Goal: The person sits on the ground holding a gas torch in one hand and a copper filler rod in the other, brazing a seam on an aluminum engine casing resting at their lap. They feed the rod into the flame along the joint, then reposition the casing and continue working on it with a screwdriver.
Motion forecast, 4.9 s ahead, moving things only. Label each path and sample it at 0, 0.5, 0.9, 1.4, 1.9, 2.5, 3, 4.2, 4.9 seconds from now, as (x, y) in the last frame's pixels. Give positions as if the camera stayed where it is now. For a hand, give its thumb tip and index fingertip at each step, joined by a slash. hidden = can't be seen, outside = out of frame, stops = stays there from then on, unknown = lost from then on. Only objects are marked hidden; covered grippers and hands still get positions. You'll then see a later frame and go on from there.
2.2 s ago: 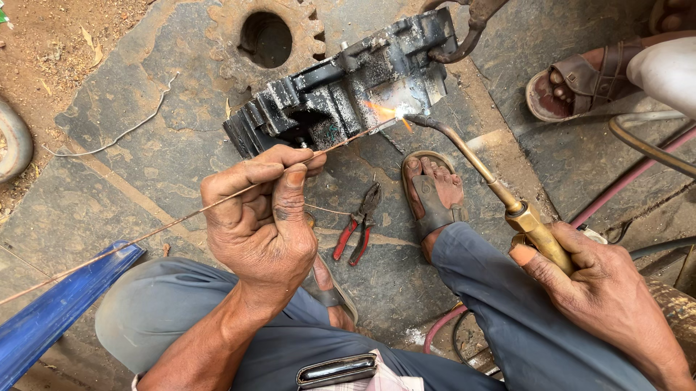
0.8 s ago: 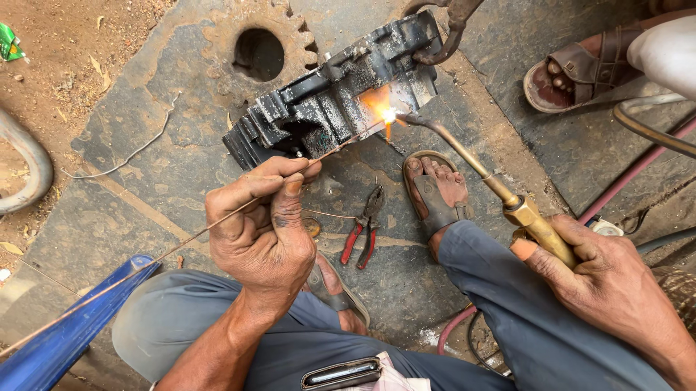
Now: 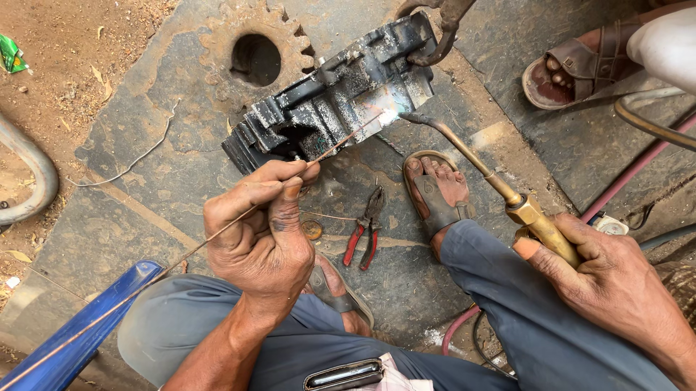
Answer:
brass gas torch: (514, 200) (512, 202) (515, 203) (512, 202) (509, 203) (506, 203) (500, 203) (503, 203) (512, 234)
copper filler rod: (207, 242) (208, 243) (209, 243) (211, 240) (214, 238) (218, 235) (215, 233) (210, 232) (176, 249)
left hand: (297, 185)/(266, 186) (303, 184)/(276, 185) (309, 183)/(282, 182) (306, 183)/(280, 183) (302, 184)/(274, 182) (297, 186)/(269, 185) (293, 186)/(268, 184) (284, 186)/(255, 187) (257, 221)/(229, 226)
right hand: (524, 251)/(541, 241) (520, 252)/(544, 253) (519, 253)/(544, 258) (518, 251)/(541, 248) (515, 253)/(537, 241) (513, 254)/(532, 244) (509, 256)/(527, 245) (507, 256)/(526, 254) (522, 282)/(533, 272)

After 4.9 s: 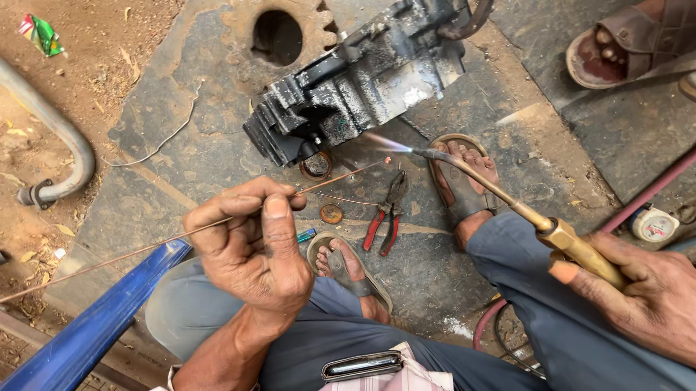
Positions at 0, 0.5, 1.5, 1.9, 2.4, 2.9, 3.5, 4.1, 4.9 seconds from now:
brass gas torch: (545, 225) (534, 235) (535, 235) (584, 197) (591, 181) (609, 172) (602, 152) (587, 152) (565, 155)
copper filler rod: (198, 229) (210, 227) (211, 226) (230, 215) (232, 213) (238, 207) (240, 195) (227, 203) (219, 204)
left hand: (277, 203)/(249, 208) (282, 203)/(255, 207) (288, 202)/(261, 206) (299, 182)/(267, 184) (312, 169)/(286, 163) (312, 165)/(280, 166) (300, 166)/(267, 166) (312, 164)/(278, 163) (299, 166)/(263, 167)
right hand: (553, 275)/(566, 265) (544, 282)/(552, 258) (546, 280)/(558, 259) (582, 257)/(594, 244) (573, 247)/(610, 246) (613, 245)/(629, 235) (619, 233)/(630, 214) (603, 218)/(613, 212) (583, 221)/(593, 210)

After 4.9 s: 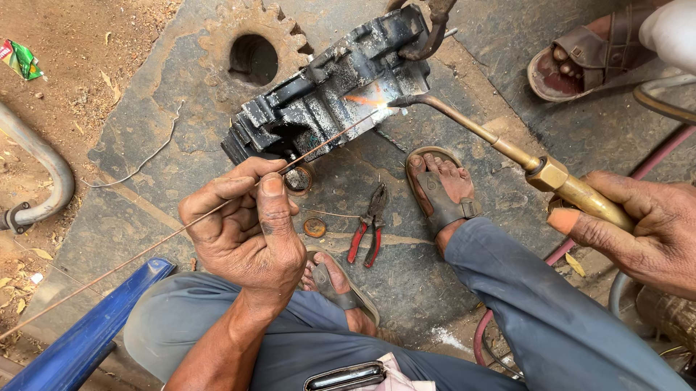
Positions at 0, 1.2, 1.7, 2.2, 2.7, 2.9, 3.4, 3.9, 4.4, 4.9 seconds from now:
copper filler rod: (196, 222) (194, 223) (194, 224) (193, 228) (192, 229) (191, 231) stops
left hand: (275, 182)/(239, 184) (278, 180)/(249, 186) (276, 180)/(243, 183) (282, 180)/(249, 183) stops

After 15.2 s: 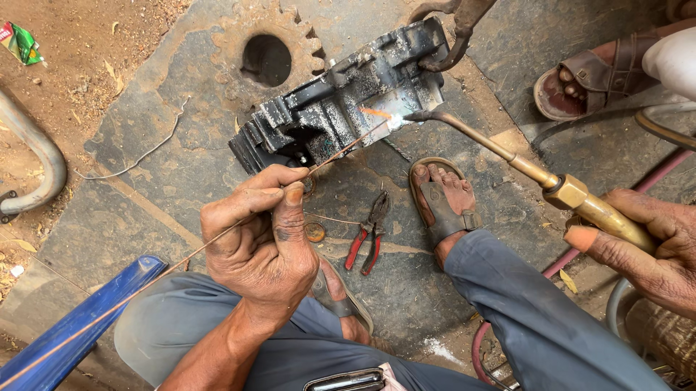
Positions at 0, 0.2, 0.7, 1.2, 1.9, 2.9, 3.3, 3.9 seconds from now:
brass gas torch: (552, 181) (548, 181) (548, 180) (549, 180) (552, 180) (562, 187) (560, 187) (567, 189)
right hand: (575, 243)/(580, 235) (576, 241)/(578, 233) (575, 243)/(577, 232) (572, 240)/(575, 228) (573, 241)/(578, 233) (587, 250)/(589, 238) (584, 250)/(593, 238) (588, 250)/(595, 238)

